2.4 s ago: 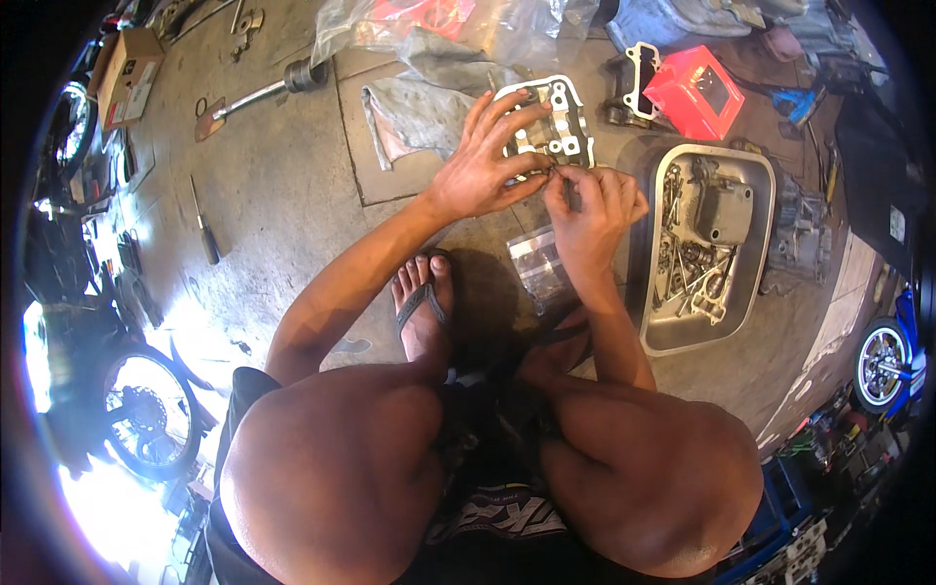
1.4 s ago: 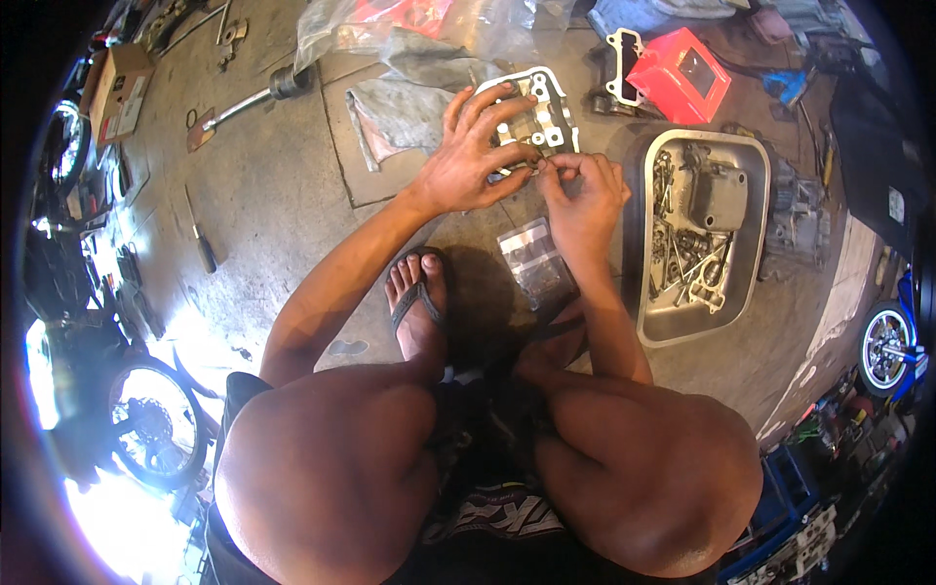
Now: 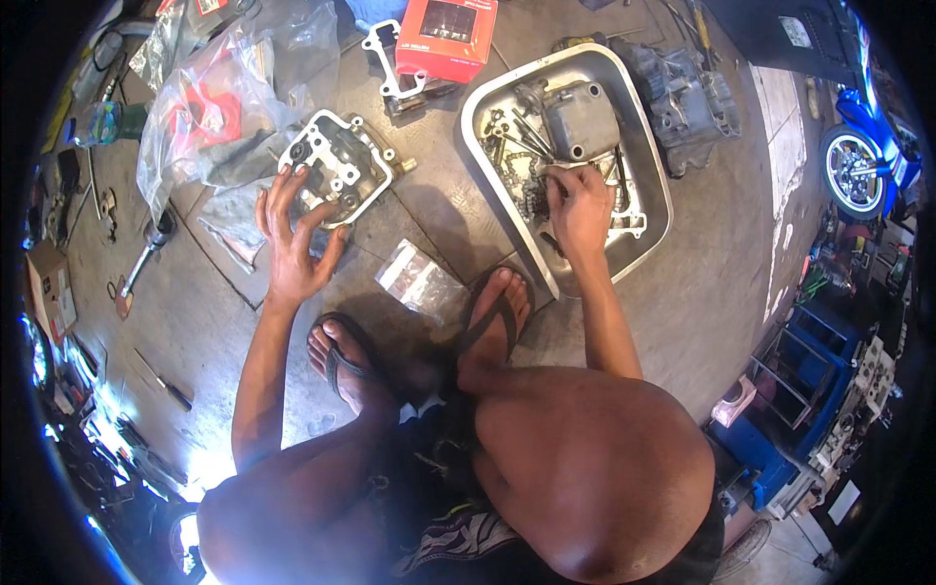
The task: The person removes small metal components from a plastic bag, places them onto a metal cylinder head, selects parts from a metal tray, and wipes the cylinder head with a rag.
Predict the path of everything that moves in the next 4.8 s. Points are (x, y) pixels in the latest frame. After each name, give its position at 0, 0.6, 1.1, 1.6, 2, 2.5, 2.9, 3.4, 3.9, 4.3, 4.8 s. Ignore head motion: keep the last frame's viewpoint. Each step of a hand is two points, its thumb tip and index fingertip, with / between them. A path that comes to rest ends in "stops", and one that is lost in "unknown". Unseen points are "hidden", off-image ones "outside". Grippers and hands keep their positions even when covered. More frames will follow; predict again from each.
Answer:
small metal valve part: hidden hidden hidden (405, 236) (390, 255) (383, 240) (378, 229) (367, 199) stops
left hand: (339, 226)/(331, 204) (341, 226)/(332, 199) (348, 223)/(343, 199) (398, 263)/(390, 242) (381, 261)/(379, 249) (379, 248)/(383, 239) (370, 237)/(374, 231) (343, 228)/(332, 220) (337, 231)/(332, 223) (337, 235)/(334, 229) (351, 248)/(352, 235)
right hand: (545, 184)/(545, 172) (521, 183)/(518, 175) (533, 166)/(534, 155) (407, 237)/(405, 237) (394, 254)/(392, 250) (395, 247)/(383, 238) (393, 231)/(382, 220) (382, 199)/(370, 193) (376, 201)/(368, 193) stops

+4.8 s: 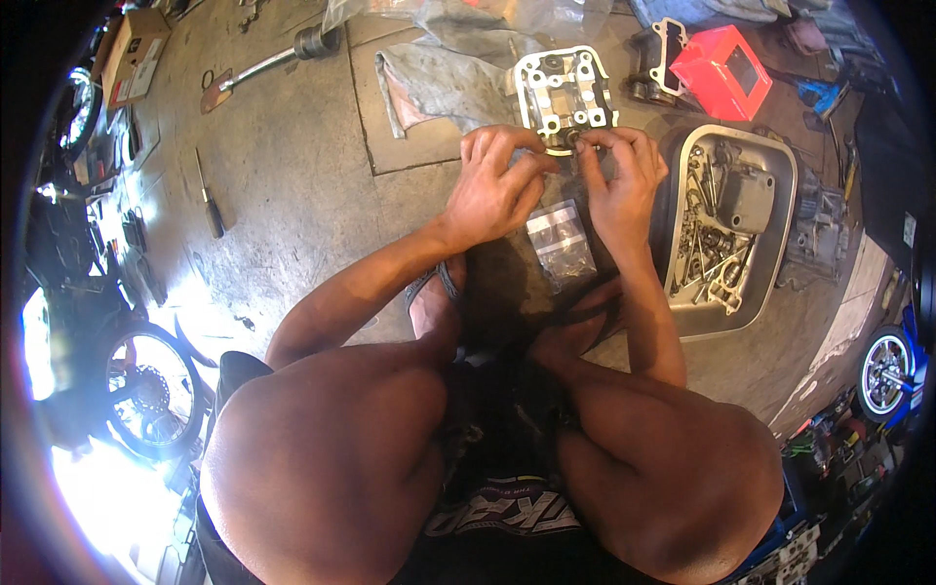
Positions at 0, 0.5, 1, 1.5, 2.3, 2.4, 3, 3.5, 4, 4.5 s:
metal cylinder head: (565, 99) (565, 99) (565, 99) (565, 100) (565, 112) (565, 117) (567, 104) (563, 80) (553, 74) (524, 48)
grey rag: (445, 80) (445, 80) (445, 80) (445, 80) (445, 80) (445, 80) (445, 80) (445, 80) (445, 80) (482, 118)
left hand: (535, 177)/(550, 166) (554, 164)/(561, 145) (549, 160)/(560, 143) (554, 144)/(538, 71) (555, 157)/(545, 67) (554, 158)/(545, 66) (559, 146)/(553, 59) (556, 109)/(534, 37) (546, 84)/(521, 20) (497, 45)/outside
right hand: (580, 150)/(588, 138) (584, 147)/(590, 136) (580, 157)/(593, 140) (577, 155)/(591, 139) (584, 157)/(593, 113) (589, 163)/(593, 118) (584, 144)/(600, 104) (621, 149)/(638, 133) (585, 137)/(587, 122) (543, 109)/(544, 92)

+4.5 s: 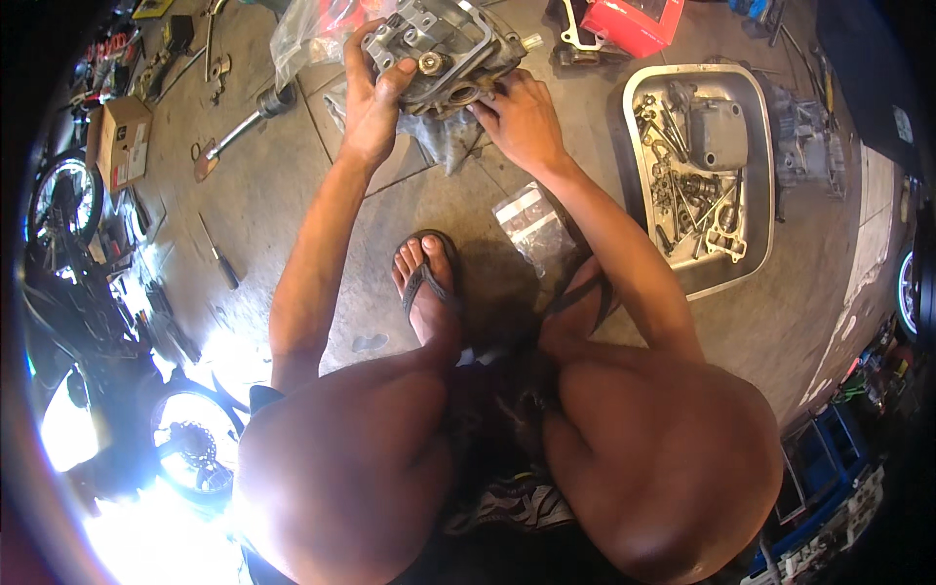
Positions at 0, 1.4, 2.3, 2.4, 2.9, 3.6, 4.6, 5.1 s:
metal cylinder head: (442, 56) (439, 68) (478, 82) (475, 85) (493, 90) (500, 90) stops
grey rag: (427, 129) (452, 137) (387, 107) stops
left hand: (406, 62)/(379, 25) (415, 82)/(375, 46) (483, 99)/(418, 64) (479, 102)/(412, 67) (507, 115)/(437, 78) (514, 121)/(449, 77) (524, 122)/(463, 70) (520, 130)/(459, 77)
right hand: (484, 105)/(481, 89) (499, 116)/(502, 100) (520, 125)/(520, 110) (530, 117)/(519, 102) (539, 114)/(518, 97) (540, 113)/(525, 97) (544, 116)/(537, 101) (538, 121)/(540, 98)

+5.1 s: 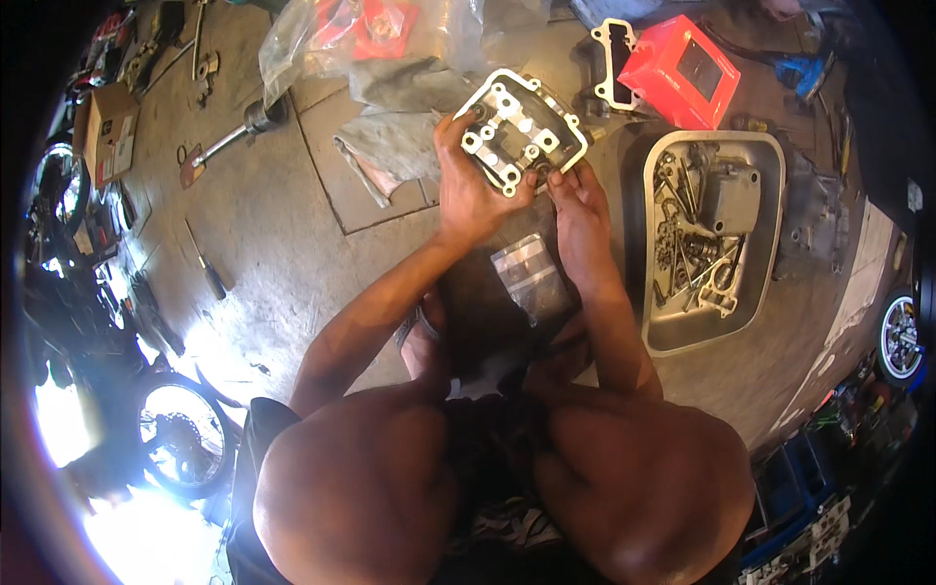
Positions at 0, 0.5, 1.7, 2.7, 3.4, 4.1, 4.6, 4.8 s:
metal cylinder head: (521, 133) (517, 130) (499, 139) (510, 142) (507, 138) (508, 140) (493, 135) (490, 133)
left hand: (530, 178)/(472, 116) (533, 173)/(465, 119) (522, 200)/(445, 140) (517, 148)/(519, 113) (515, 134)/(517, 101) (516, 128)/(513, 110) (476, 112)/(479, 108) (473, 110)/(476, 107)
right hand: (552, 176)/(555, 144) (552, 168)/(556, 132) (541, 163)/(539, 139) (537, 168)/(547, 136) (540, 174)/(543, 151) (569, 162)/(578, 145) (569, 135)/(548, 135) (569, 128)/(543, 130)

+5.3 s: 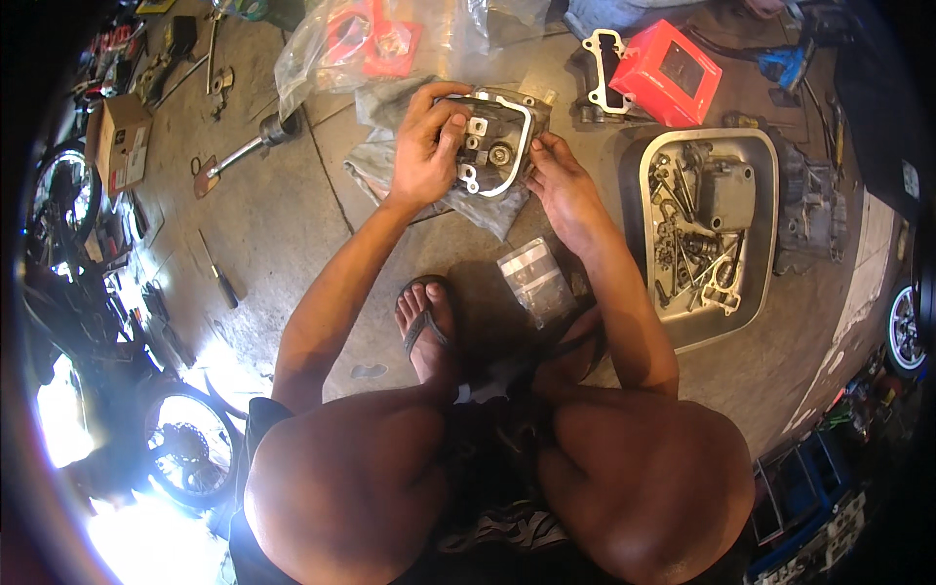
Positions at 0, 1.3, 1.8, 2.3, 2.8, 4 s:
metal cylinder head: (488, 142) (501, 143) (508, 144) (500, 142) (503, 145) (512, 142)
left hand: (462, 116)/(467, 119) (482, 122)/(483, 120) (497, 125)/(495, 121) (483, 123)/(485, 120) (492, 126)/(492, 120) (505, 123)/(503, 116)
right hand: (537, 143)/(525, 134) (542, 149)/(531, 142) (556, 150)/(537, 136) (553, 142)/(537, 130) (554, 148)/(540, 132) (562, 135)/(550, 119)

